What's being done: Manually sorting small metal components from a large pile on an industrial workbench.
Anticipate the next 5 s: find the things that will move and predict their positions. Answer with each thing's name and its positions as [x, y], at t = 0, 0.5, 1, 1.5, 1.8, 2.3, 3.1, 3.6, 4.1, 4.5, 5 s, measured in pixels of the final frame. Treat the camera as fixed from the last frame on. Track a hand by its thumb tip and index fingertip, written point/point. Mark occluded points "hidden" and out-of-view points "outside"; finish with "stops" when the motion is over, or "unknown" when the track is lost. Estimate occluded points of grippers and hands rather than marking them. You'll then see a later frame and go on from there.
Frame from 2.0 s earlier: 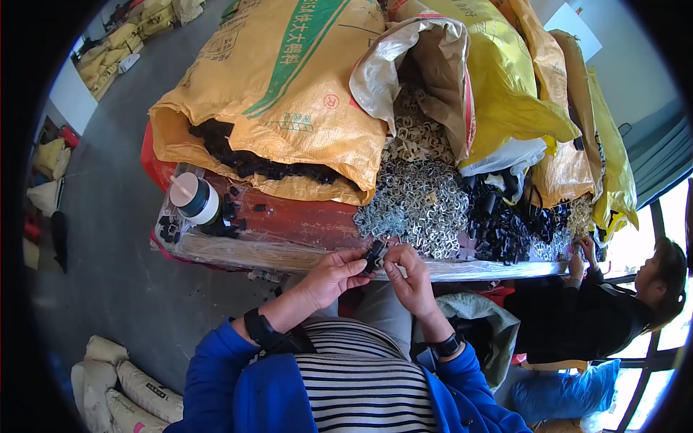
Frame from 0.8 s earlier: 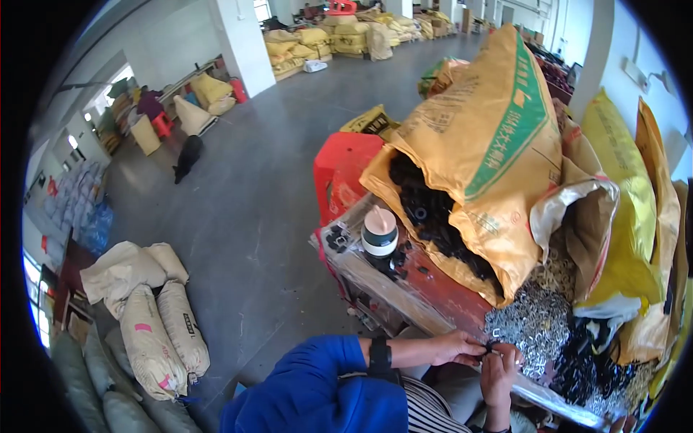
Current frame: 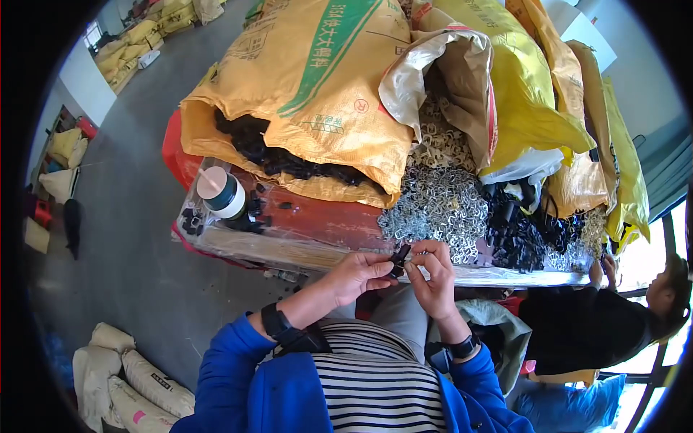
black plastic lock core: [398, 261] [402, 257] [405, 263] [387, 253] [390, 251] [394, 251] [408, 263] [406, 260] [413, 264] [407, 274] [405, 255]
cream plastic clip: hidden hidden hidden hidden [458, 221] [429, 242] [410, 268] [410, 259] [411, 267] [407, 280] [405, 260]
left hand: [387, 264]/[396, 261] [392, 260]/[401, 259] [395, 264]/[404, 265] [382, 246]/[388, 248] [383, 249]/[391, 249] [388, 250]/[395, 251] [398, 266]/[404, 263] [399, 259]/[403, 261] [402, 262]/[408, 264] [402, 272]/[407, 274] [400, 254]/[405, 257]
right hand: [410, 267]/[415, 264] [407, 267]/[410, 264] [415, 263]/[423, 251] [454, 212]/[458, 209] [456, 223]/[461, 219] [440, 233]/[440, 236] [415, 266]/[416, 266] [416, 256]/[417, 259] [420, 261]/[421, 264] [427, 269]/[428, 269] [488, 243]/[494, 244]

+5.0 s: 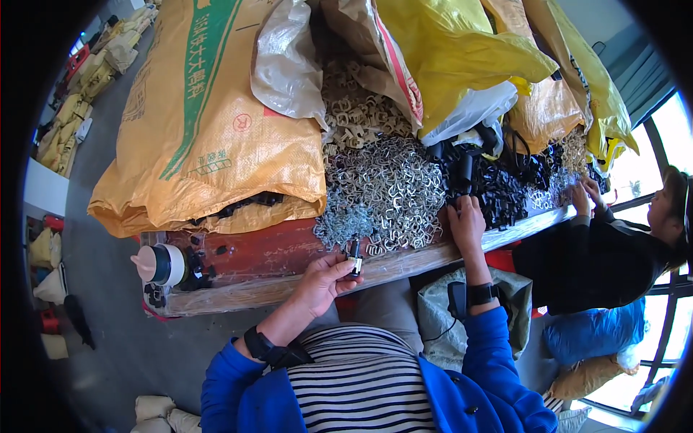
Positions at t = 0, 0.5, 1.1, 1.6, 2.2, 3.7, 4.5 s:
black plastic lock core: [354, 260] [350, 270] [357, 271] [360, 261] [351, 268] [357, 279] hidden
black plastic tube sleeve: [466, 170] [466, 170] [466, 170] [466, 170] [437, 217] [378, 285] [399, 289]
left hand: [347, 261]/[355, 261] [344, 274]/[350, 271] [347, 275]/[355, 270] [352, 261]/[363, 264] [343, 269]/[349, 258] [359, 280]/[361, 268] [357, 272]/[355, 254]
right hand: [454, 207]/[461, 206] [433, 228]/[432, 232] [360, 281]/[366, 275] [434, 203]/[446, 189] [441, 229]/[445, 210] [396, 293]/[387, 272] [406, 292]/[392, 257]

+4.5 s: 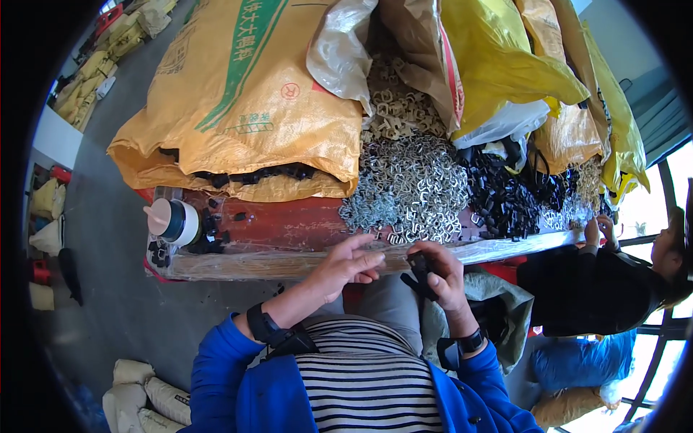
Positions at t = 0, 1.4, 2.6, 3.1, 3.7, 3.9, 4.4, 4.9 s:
black plastic lock core: hidden hidden [351, 339] [353, 271] [349, 239] [345, 229] [341, 240] [377, 252]
left hand: [377, 256]/[375, 240] [294, 187]/[292, 168] [349, 349]/[371, 341] [358, 280]/[363, 250] [368, 248]/[367, 237] [369, 235]/[365, 232] [367, 243]/[363, 242] [369, 252]/[380, 241]
right hand: [426, 281]/[414, 246] [441, 260]/[442, 254] [370, 231]/[374, 227] [370, 271]/[374, 264] [375, 249]/[375, 247] [374, 237]/[370, 239] [375, 245]/[368, 249] [385, 261]/[388, 258]

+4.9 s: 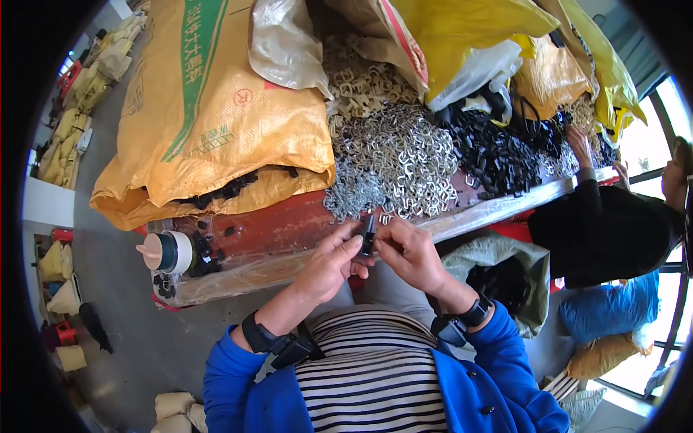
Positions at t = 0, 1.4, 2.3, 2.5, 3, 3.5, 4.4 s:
black plastic lock core: [367, 237] [368, 245] [361, 225] [362, 227] [361, 233] [363, 212] [365, 226]
silver metal U-clip: hidden hidden hidden hidden [418, 186] [381, 215] [379, 222]
left hand: [359, 239]/[369, 224] [357, 244]/[372, 242] [349, 230]/[361, 230] [349, 232]/[361, 233] [351, 238]/[359, 242] [352, 218]/[366, 213] [350, 229]/[365, 226]
right hand: [377, 245]/[380, 240] [381, 263]/[373, 248] [409, 184]/[413, 183] [407, 188]/[411, 183] [418, 188]/[416, 188] [388, 207]/[383, 210] [383, 228]/[384, 227]

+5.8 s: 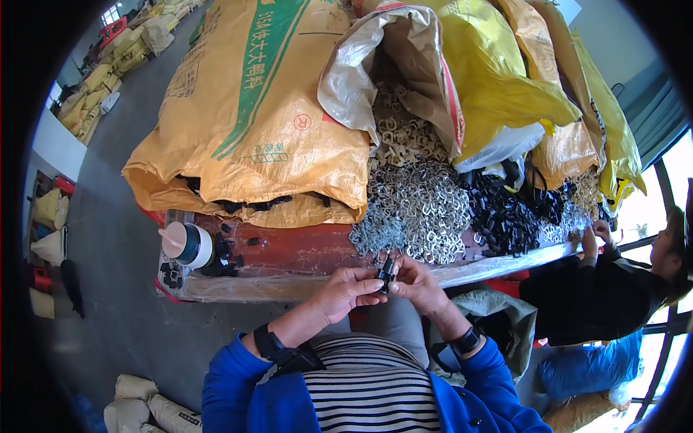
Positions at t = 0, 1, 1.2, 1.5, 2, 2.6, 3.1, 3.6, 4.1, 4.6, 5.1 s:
black plastic lock core: [386, 276] [369, 265] [374, 270] [375, 279] [371, 282] [380, 321] [385, 308] [387, 298] [388, 315] [383, 299] [387, 295]
cream plastic clip: hidden [433, 207] [416, 246] [389, 274] [388, 296] [387, 323] [391, 305] [391, 295] [394, 312] [388, 297] [391, 295]
left hand: [377, 281]/[386, 278] [362, 264]/[370, 264] [366, 269]/[373, 268] [367, 274]/[374, 275] [369, 268]/[377, 272] [380, 305]/[383, 311] [383, 297]/[387, 303] [382, 291]/[390, 294] [387, 303]/[394, 305] [379, 287]/[387, 292] [382, 293]/[391, 285]
right hand: [394, 278]/[396, 271] [431, 209]/[431, 204] [418, 254]/[417, 245] [398, 281]/[390, 264] [388, 283]/[373, 263] [395, 329]/[375, 307] [391, 317]/[373, 294] [394, 310]/[381, 287] [398, 322]/[385, 307] [394, 306]/[381, 286] [393, 308]/[392, 284]

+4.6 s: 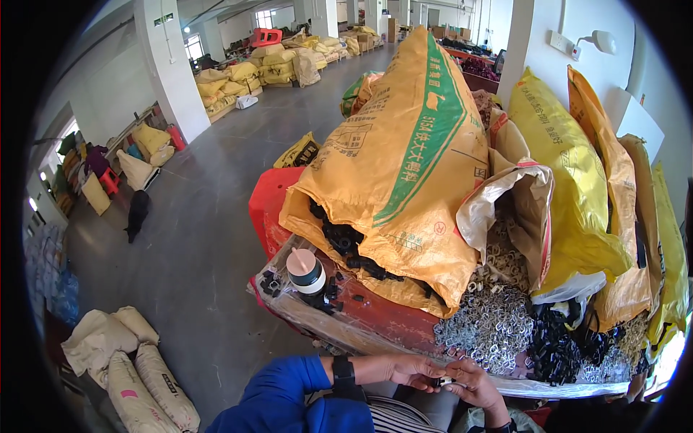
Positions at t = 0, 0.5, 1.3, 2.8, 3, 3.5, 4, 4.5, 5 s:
black plastic lock core: [440, 382] [446, 378] [450, 370] [449, 377] [447, 383] [450, 378] [451, 367] [452, 365] [451, 361]
cream plastic clip: [445, 381] [451, 378] [449, 374] [452, 376] [451, 382] [471, 372] [472, 382] hidden hidden
left hand: [441, 372]/[444, 379] [444, 375]/[451, 374] [443, 367]/[449, 368] [443, 373]/[448, 379] [442, 379]/[447, 384] [442, 376]/[450, 378] [442, 364]/[450, 366] [443, 363]/[449, 363] [440, 360]/[449, 358]
right hand: [446, 390]/[444, 371] [447, 389]/[455, 370] [452, 377]/[456, 374] [461, 376]/[459, 376] [460, 381]/[458, 382] [480, 372]/[477, 371] [463, 377]/[464, 374] [458, 370]/[461, 371] [458, 371]/[461, 367]

